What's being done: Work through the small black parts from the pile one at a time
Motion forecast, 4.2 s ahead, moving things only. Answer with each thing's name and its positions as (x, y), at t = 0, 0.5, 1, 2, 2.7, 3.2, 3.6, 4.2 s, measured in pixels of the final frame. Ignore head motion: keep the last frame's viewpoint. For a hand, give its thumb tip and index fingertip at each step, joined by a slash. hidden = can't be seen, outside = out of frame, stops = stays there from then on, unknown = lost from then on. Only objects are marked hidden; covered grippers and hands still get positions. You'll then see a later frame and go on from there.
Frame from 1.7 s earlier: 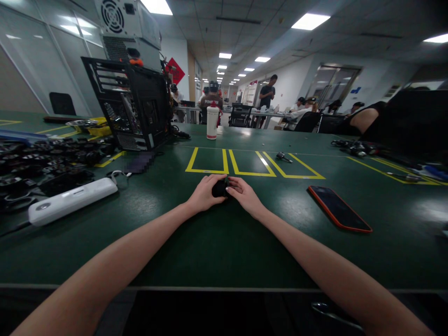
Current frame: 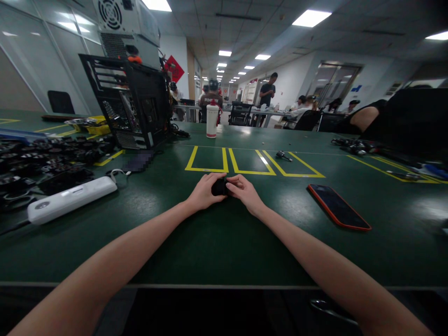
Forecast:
right hand: (229, 186)/(228, 182) (228, 189)/(228, 181) (228, 189)/(226, 180) (229, 185)/(227, 181) (228, 187)/(228, 181) (228, 191)/(228, 180) (229, 192)/(230, 181) (234, 203)/(233, 188)

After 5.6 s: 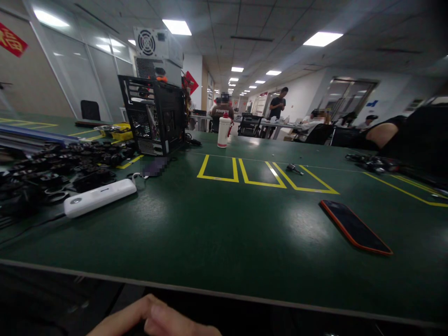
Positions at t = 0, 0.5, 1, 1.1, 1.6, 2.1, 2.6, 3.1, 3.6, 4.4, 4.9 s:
small black rounded plastic part: hidden hidden (128, 188) (193, 192) (236, 193) stops

